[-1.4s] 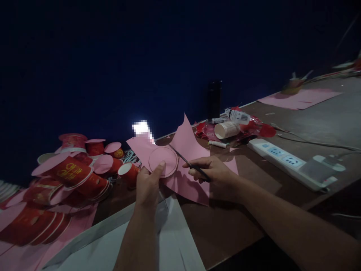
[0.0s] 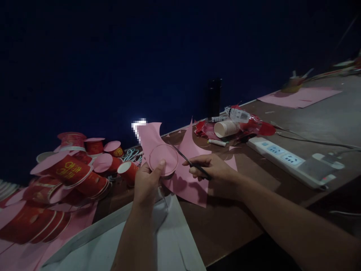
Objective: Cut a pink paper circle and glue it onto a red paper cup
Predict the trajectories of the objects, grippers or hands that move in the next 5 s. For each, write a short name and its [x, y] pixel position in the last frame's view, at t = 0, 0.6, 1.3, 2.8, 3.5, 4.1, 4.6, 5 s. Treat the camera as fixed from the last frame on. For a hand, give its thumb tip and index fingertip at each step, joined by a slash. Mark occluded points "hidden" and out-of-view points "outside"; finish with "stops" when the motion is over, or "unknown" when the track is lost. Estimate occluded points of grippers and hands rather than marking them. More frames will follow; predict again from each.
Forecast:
black-handled scissors: [191, 163] [191, 163] [191, 164] [182, 143] [176, 148] [175, 150] stops
pink paper with traced circle: [161, 157] [162, 158] [161, 157] [156, 139] [161, 143] stops
left hand: [165, 162]/[164, 160] [166, 162]/[165, 160] [164, 160]/[163, 160] [163, 145]/[160, 147] stops
right hand: [189, 171]/[184, 164] [189, 170]/[184, 164] [189, 171]/[184, 165] [176, 147]/[177, 143] [173, 151]/[173, 153] [172, 155]/[172, 155] stops

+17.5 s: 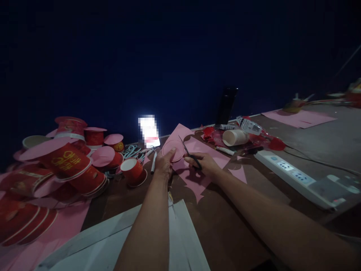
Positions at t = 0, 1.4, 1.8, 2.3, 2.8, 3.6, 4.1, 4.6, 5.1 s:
left hand: [175, 147]/[173, 144] [174, 146]/[169, 143] [172, 146]/[168, 143] [172, 146]/[167, 142] [171, 146]/[166, 143] [173, 147]/[174, 151] stops

